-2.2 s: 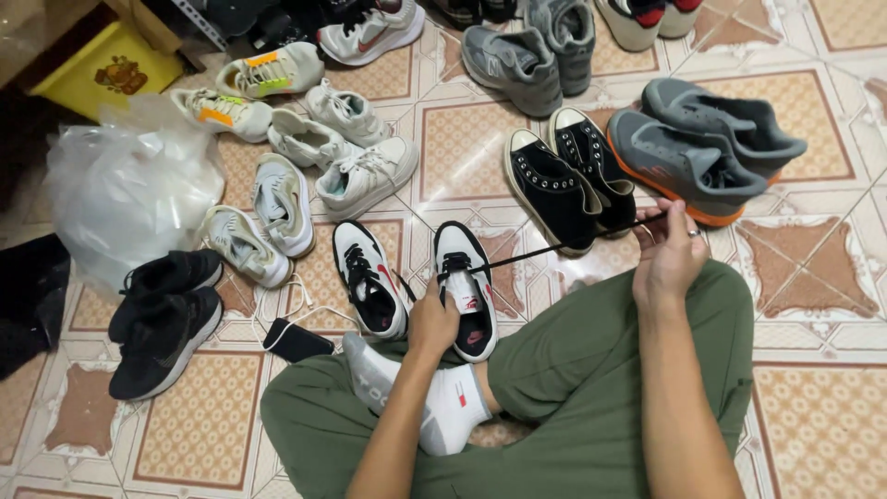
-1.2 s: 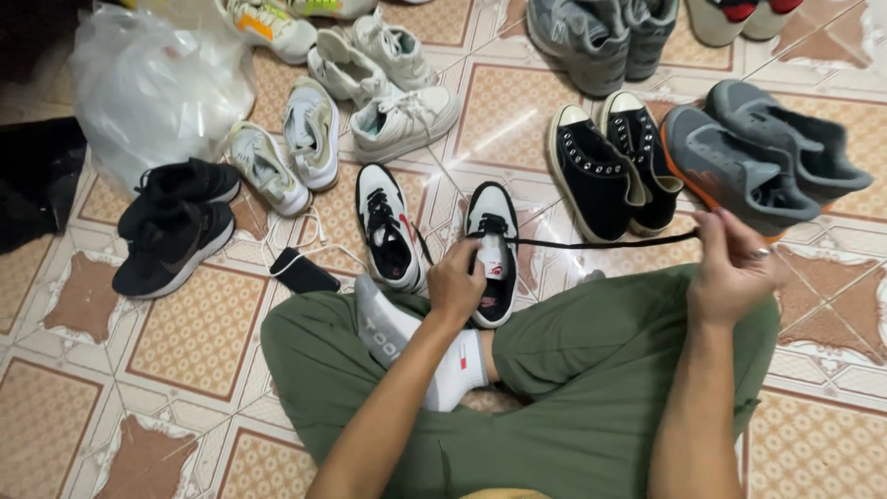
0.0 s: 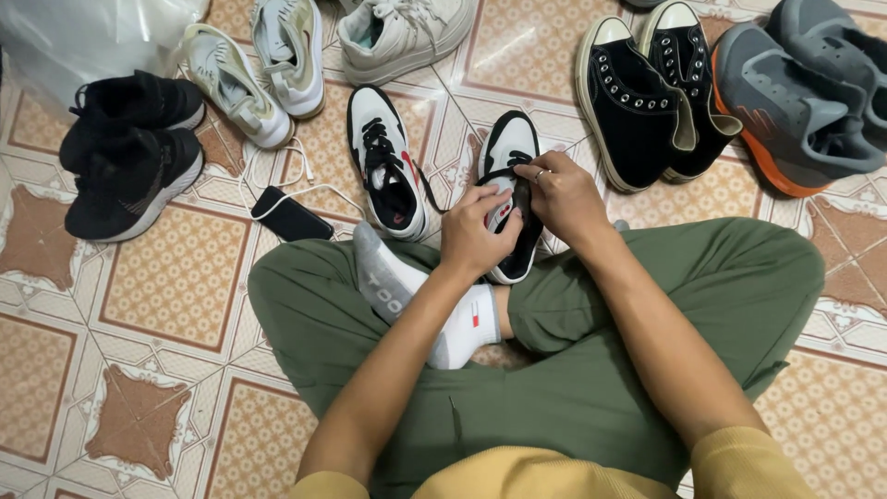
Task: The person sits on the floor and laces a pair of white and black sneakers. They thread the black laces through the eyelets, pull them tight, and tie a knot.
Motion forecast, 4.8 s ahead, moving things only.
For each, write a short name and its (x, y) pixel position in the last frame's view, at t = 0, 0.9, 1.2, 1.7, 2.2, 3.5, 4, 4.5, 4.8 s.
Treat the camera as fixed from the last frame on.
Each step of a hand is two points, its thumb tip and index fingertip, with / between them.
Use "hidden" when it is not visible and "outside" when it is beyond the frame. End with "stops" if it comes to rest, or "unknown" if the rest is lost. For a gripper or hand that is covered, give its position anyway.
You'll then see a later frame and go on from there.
white and black sneaker: (510, 194) (508, 193) (510, 195) (510, 191) (508, 191) (501, 173) stops
black shoelace: (516, 169) (571, 176) (608, 160) (586, 169) (513, 163) (500, 156) stops
left hand: (517, 213)/(509, 193) (506, 234)/(505, 213) (505, 225)/(505, 209) (503, 210)/(508, 199) (505, 208)/(510, 195) (510, 189)/(512, 186) (506, 195)/(510, 183) stops
right hand: (533, 173)/(517, 170) (744, 96)/(755, 91) (849, 95)/(835, 96) (794, 86)/(801, 72) (533, 170)/(529, 169) (533, 161)/(526, 165) (529, 171)/(522, 160) (523, 169)/(517, 164) (524, 172)/(524, 161)

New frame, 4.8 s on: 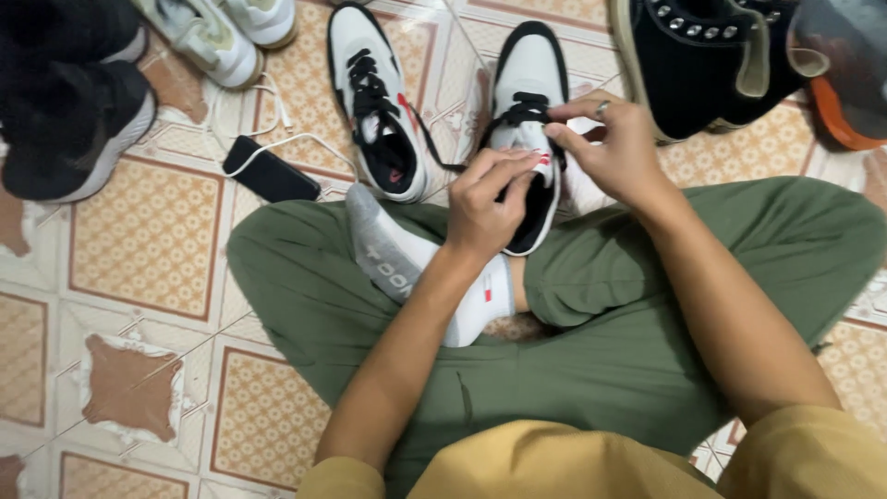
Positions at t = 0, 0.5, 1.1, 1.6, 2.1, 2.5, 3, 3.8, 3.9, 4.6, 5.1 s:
white and black sneaker: (527, 134) (526, 137) (529, 135) (537, 146) (539, 150) (538, 152) (528, 151) (524, 166) (527, 167) (529, 166) (535, 166)
black shoelace: (525, 111) (524, 114) (524, 111) (508, 125) (525, 121) (567, 150) (534, 123) (532, 137) (535, 136) (503, 135) (500, 138)
left hand: (530, 171)/(536, 157) (537, 164)/(542, 157) (537, 175)/(544, 162) (532, 181)/(548, 170) (538, 184)/(553, 173) (538, 184)/(553, 177) (533, 175)/(539, 166) (509, 139)/(499, 155) (507, 141)/(500, 164) (446, 90)/(450, 119) (420, 79)/(415, 123)
right hand: (550, 130)/(551, 116) (560, 133)/(549, 126) (549, 126)/(549, 124) (549, 135)/(546, 139) (511, 87)/(510, 89) (449, 77)/(450, 76) (584, 125)/(589, 103) (551, 144)/(557, 126) (559, 140)/(563, 116) (541, 159)/(541, 123) (554, 166)/(548, 128)

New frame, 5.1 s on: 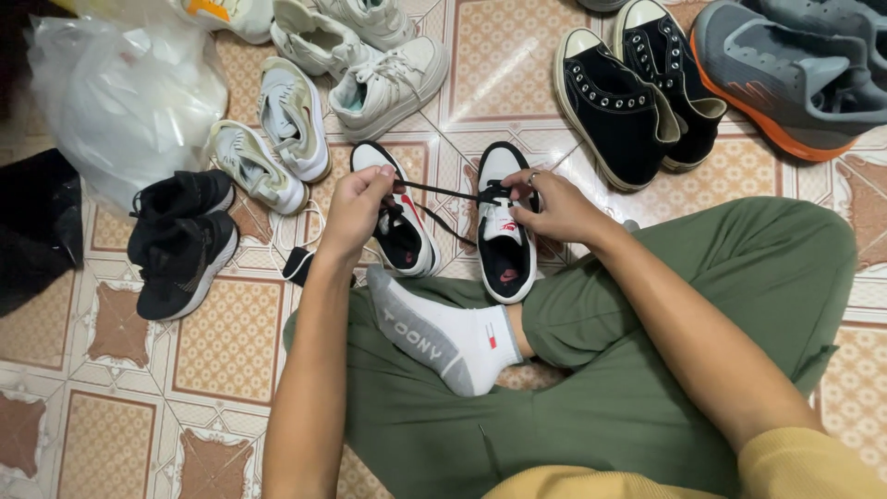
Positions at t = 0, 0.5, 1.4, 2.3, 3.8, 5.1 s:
white and black sneaker: (504, 219) (505, 215) (508, 214) (508, 201) (511, 206) (510, 216)
black shoelace: (450, 194) (445, 216) (499, 187) (500, 174) (506, 180) (474, 197)
left hand: (391, 167)/(391, 195) (368, 230)/(363, 253) (489, 192)/(482, 210) (486, 193)/(486, 206) (495, 186)/(493, 172) (394, 190)/(392, 214)
right hand: (518, 216)/(508, 190) (516, 210)/(517, 193) (523, 205)/(522, 200) (534, 208)/(533, 184) (526, 211)/(533, 183) (521, 217)/(526, 193)

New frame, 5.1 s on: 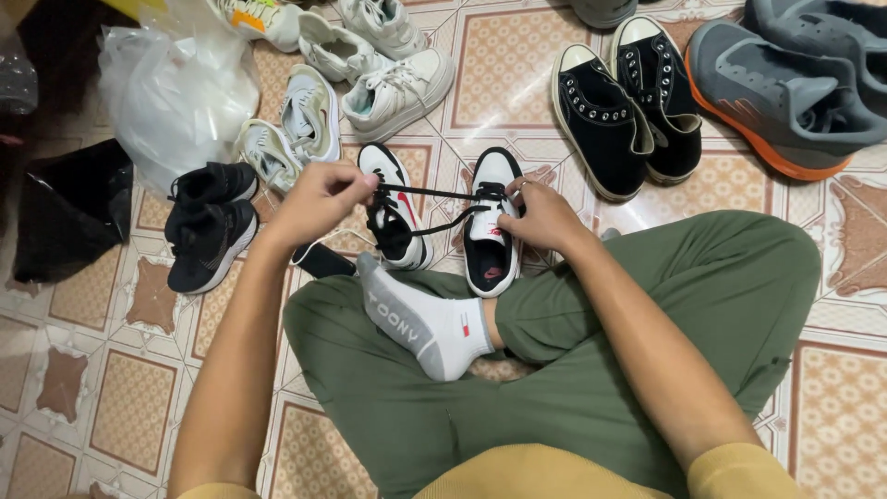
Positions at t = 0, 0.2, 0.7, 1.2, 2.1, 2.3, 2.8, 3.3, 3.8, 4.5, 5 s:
white and black sneaker: (493, 219) (493, 219) (491, 218) (490, 220) (491, 216) (491, 215) (481, 216) (467, 219) (463, 210) (461, 204) (462, 216)
black shoelace: (443, 194) (433, 193) (426, 189) (420, 183) (486, 196) (487, 197) (475, 195) (462, 205) (452, 192) (460, 203) (459, 220)
left hand: (371, 183)/(368, 205) (342, 172)/(343, 201) (314, 153)/(356, 175) (346, 155)/(360, 94) (479, 207)/(470, 206) (482, 208)/(472, 204) (467, 204)/(467, 206) (458, 212)/(462, 215) (458, 210)/(464, 213) (452, 220)/(457, 229) (453, 229)/(444, 234)
right hand: (502, 221)/(511, 199) (502, 219)/(511, 197) (500, 218)/(505, 201) (487, 252)/(494, 223) (492, 230)/(489, 233) (490, 225)/(488, 232) (487, 235)/(493, 217) (488, 222)/(473, 221) (489, 218)/(475, 222) (485, 212)/(472, 217) (480, 221)/(470, 225)

